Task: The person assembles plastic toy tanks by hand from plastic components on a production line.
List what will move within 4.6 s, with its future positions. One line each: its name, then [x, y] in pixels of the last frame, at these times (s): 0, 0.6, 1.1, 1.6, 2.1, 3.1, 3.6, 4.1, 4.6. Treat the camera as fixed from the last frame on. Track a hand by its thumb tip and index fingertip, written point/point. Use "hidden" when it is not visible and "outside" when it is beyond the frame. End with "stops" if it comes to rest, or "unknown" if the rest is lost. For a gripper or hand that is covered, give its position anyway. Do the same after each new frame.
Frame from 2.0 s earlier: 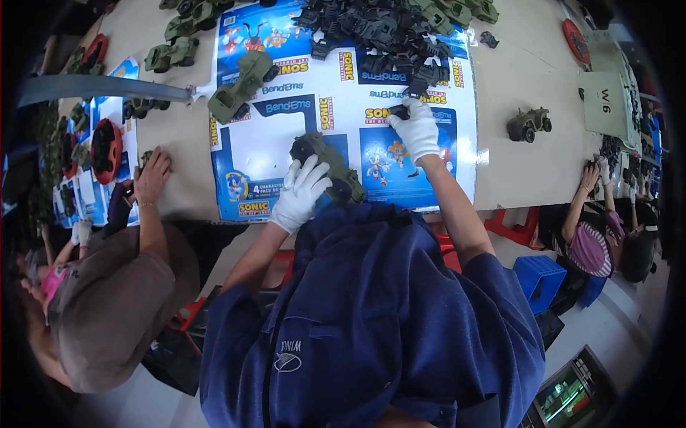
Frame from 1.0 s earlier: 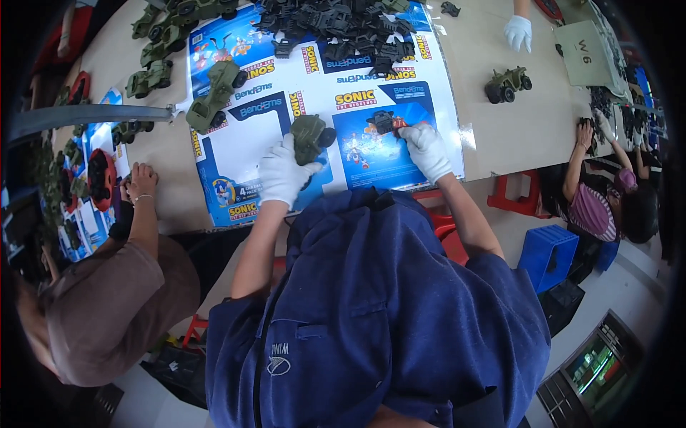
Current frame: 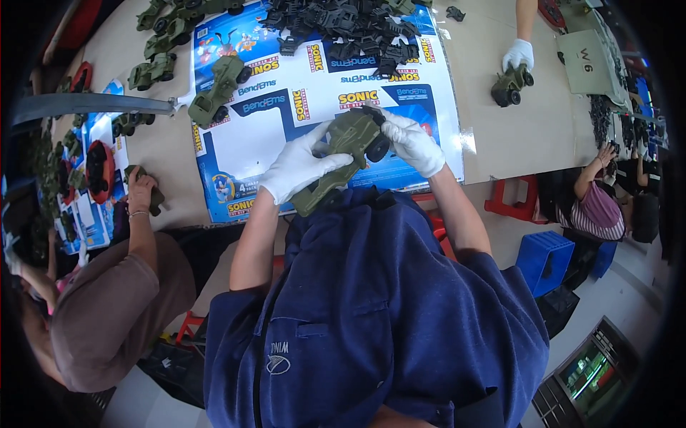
green toy vehicle: [339, 158] [341, 160] [361, 169] [362, 172] [362, 175] [525, 90] stops
green toy vehicle: [219, 91] [219, 91] [219, 91] [219, 91] [219, 91] [298, 138] [306, 139] [317, 156] [336, 174]
black plastic part: [373, 114] [371, 113] [362, 102] [358, 103] [360, 108] hidden hidden hidden hidden
black plastic part: hidden hidden hidden hidden hidden [386, 68] [394, 114] [386, 107] [373, 114]
left hand: [348, 157]/[336, 122] [352, 156]/[336, 122] [357, 117]/[349, 90] [360, 126]/[344, 87] [345, 118]/[353, 97] [308, 140]/[286, 128] [318, 138]/[300, 117] [331, 151]/[321, 120] [354, 164]/[349, 137]
right hand: [385, 125]/[366, 106] [383, 130]/[370, 102] [365, 156]/[362, 89] [359, 151]/[372, 82] [366, 148]/[374, 87] [382, 76]/[390, 58] [384, 124]/[401, 109] [385, 116]/[391, 91] [393, 124]/[363, 106]

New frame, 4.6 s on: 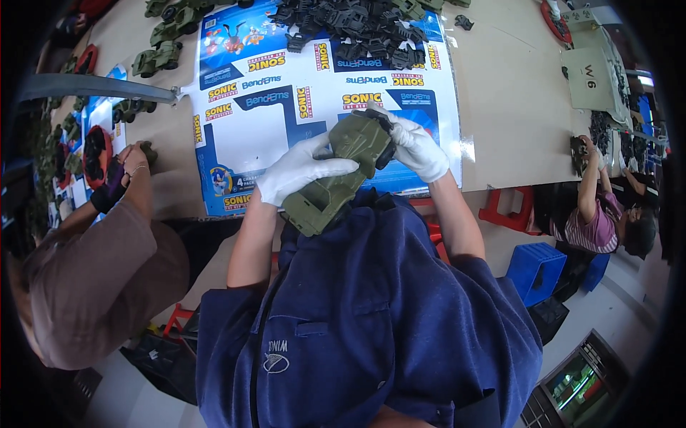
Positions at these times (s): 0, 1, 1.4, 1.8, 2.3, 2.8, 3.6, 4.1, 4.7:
green toy vehicle: [339, 173] [353, 165] [355, 169] [350, 166] [373, 155] [540, 48] stops
green toy vehicle: [156, 59] [156, 59] [156, 59] [156, 59] [156, 59] [156, 59] [156, 59] [268, 118] [332, 145]
green toy vehicle: hidden hidden hidden hidden hidden [174, 27] [193, 28] [309, 91] [352, 97]
green toy vehicle: hidden hidden hidden hidden hidden hidden hidden outside [246, 34]
black plastic part: [377, 117] [356, 107] [359, 119] [354, 117] hidden hidden hidden hidden hidden
left hand: [356, 165]/[352, 138] [342, 119]/[349, 100] [339, 120]/[350, 116] [326, 112]/[347, 112] [344, 109]/[340, 106] [198, 50]/[180, 47] [212, 43]/[191, 30] [303, 91]/[289, 63] [247, 60]/[233, 53]
right hand: [397, 127]/[368, 108] [352, 162]/[362, 94] [346, 153]/[367, 107] [344, 147]/[362, 102] [388, 114]/[395, 104] [356, 126]/[378, 102] stops

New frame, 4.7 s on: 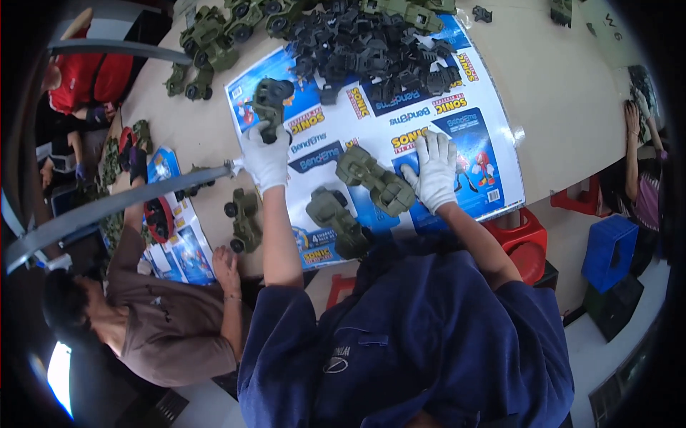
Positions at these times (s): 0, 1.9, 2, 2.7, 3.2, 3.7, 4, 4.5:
green toy vehicle: [339, 221] [339, 221] [339, 221] [339, 221] [339, 221] [339, 221] [339, 221] [355, 208]
green toy vehicle: [270, 107] [396, 235] [399, 234] [408, 251] [428, 264] [429, 260] [444, 274] [442, 286]
black plastic part: hidden [453, 140] [454, 141] [457, 136] [445, 163] [443, 164] [421, 179] [417, 189]
left hand: [283, 128]/[266, 125] [392, 222]/[369, 196] [396, 221]/[373, 194] [414, 222]/[395, 182] [441, 234]/[430, 193] [444, 232]/[430, 187] [407, 220]/[394, 158] [396, 204]/[400, 176]
right hand: [407, 167]/[421, 139] [471, 139]/[448, 122] [470, 139]/[445, 121] [466, 155]/[452, 124] [471, 184]/[446, 155] [469, 206]/[445, 160] [429, 241]/[422, 159] [417, 227]/[426, 178]

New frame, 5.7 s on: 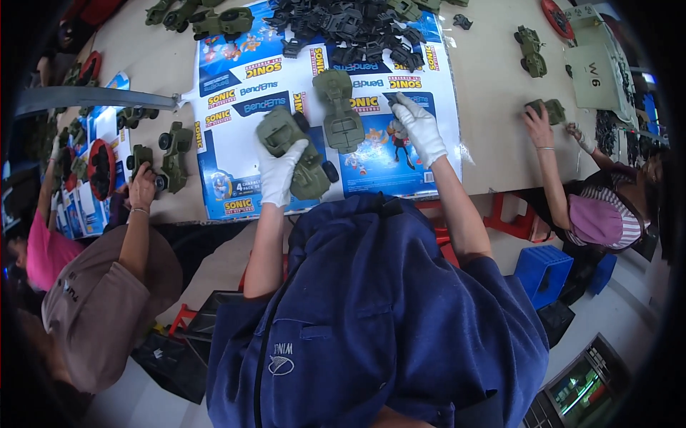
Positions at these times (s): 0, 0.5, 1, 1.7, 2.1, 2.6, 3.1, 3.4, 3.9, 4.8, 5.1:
green toy vehicle: [294, 153] [273, 153] [281, 168] [356, 186] [355, 188] [357, 186] [367, 189] [372, 186] [377, 182] [497, 65] [497, 65]
black plastic part: [394, 105] [399, 138] [405, 138] [391, 126] [388, 127] [383, 122] [372, 124] [374, 128] [372, 130] hidden hidden
left hand: [302, 141]/[269, 122] [286, 177]/[281, 125] [293, 161]/[286, 145] [371, 184]/[359, 127] [375, 180]/[363, 129] [379, 174]/[359, 125] [367, 158]/[357, 109] [366, 142]/[366, 118] [356, 136]/[365, 120] [332, 162]/[326, 154] [300, 208]/[290, 204]
right hand: [392, 109]/[395, 97] [401, 135]/[402, 123] [410, 138]/[409, 123] [405, 132]/[387, 113] [411, 136]/[381, 115] [398, 161]/[382, 110] [367, 199]/[375, 103] [366, 169]/[387, 112] [367, 168]/[386, 115] [515, 85]/[527, 91] [524, 67]/[547, 68]

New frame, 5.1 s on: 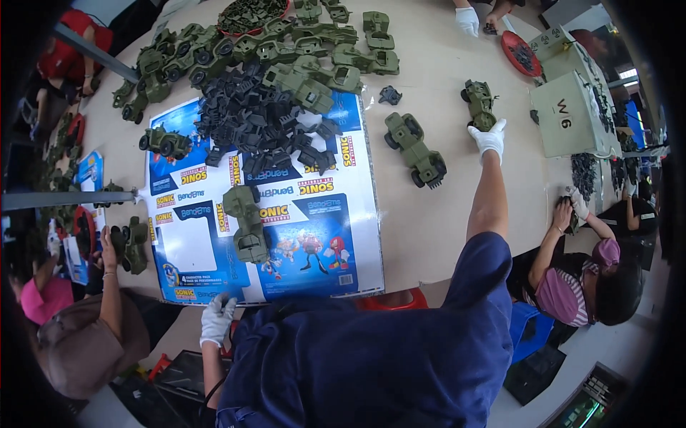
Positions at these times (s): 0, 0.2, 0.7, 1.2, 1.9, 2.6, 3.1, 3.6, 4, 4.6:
green toy vehicle: [247, 224] [247, 224] [247, 224] [247, 224] [247, 224] [247, 224] [244, 230] [245, 303] [256, 303] [258, 301]
green toy vehicle: [480, 105] [473, 109] [177, 174] [96, 129] stops
green toy vehicle: [165, 143] [165, 143] [165, 143] [165, 143] [185, 174] [211, 268] stops
black plastic part: hidden hidden hidden hidden hidden [295, 184] [318, 210] [282, 235] [281, 246] [261, 245]
left hand: [233, 302]/[227, 296] [237, 318]/[232, 314] [234, 285]/[229, 278] [204, 263]/[203, 255] [184, 171]/[187, 163] [241, 222]/[207, 206] [263, 214]/[230, 182] [262, 297]/[244, 242] [271, 299]/[261, 248] [248, 296]/[233, 232]
right hand: [471, 125]/[500, 119] [464, 121]/[472, 122] [173, 219]/[178, 201] [214, 225]/[217, 187] [266, 256]/[277, 218] [294, 187]/[298, 167] [319, 229]/[325, 198] [294, 243]/[278, 217] [294, 260]/[277, 229] [271, 306]/[259, 229]

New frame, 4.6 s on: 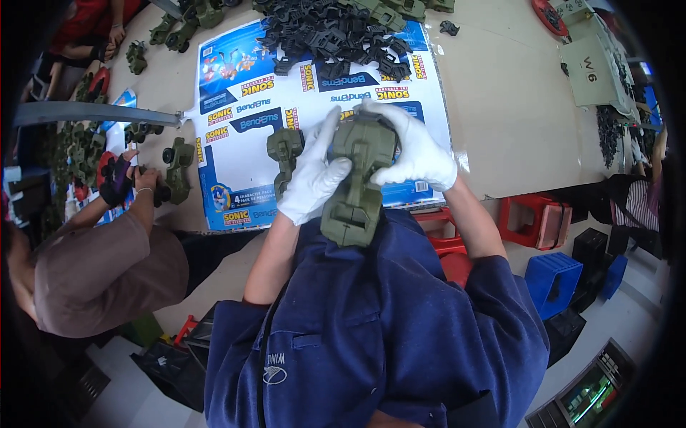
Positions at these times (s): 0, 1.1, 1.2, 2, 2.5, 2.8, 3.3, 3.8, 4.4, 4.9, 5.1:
green toy vehicle: [359, 180] [432, 141] [463, 114] [531, 94] [531, 94] [531, 94] [531, 94] [531, 94] hidden hidden hidden
green toy vehicle: [286, 160] [286, 160] [287, 167] [292, 169] [281, 180] [298, 189] [286, 201] [306, 194] [310, 193] [320, 172] [318, 184]
black plastic part: hidden hidden hidden [374, 110] [395, 104] [381, 111] [372, 123] [335, 125] [332, 131] [322, 107] [315, 125]
left hand: [360, 163]/[333, 108] [317, 136]/[304, 124] [293, 144]/[265, 133] [306, 160]/[284, 146] [289, 165]/[283, 149] [303, 180]/[302, 158] [290, 190]/[288, 169] [320, 185]/[311, 145] [322, 181]/[315, 149] [323, 163]/[298, 126] [303, 152]/[295, 110]
right hand: [372, 188]/[363, 106] [449, 109]/[462, 104] [464, 99]/[483, 92] [387, 115]/[388, 119] [400, 117]/[390, 98] [386, 106]/[381, 91] [376, 130]/[372, 104] [348, 126]/[330, 119] [350, 136]/[329, 124] [336, 170]/[323, 99] [337, 186]/[316, 112]

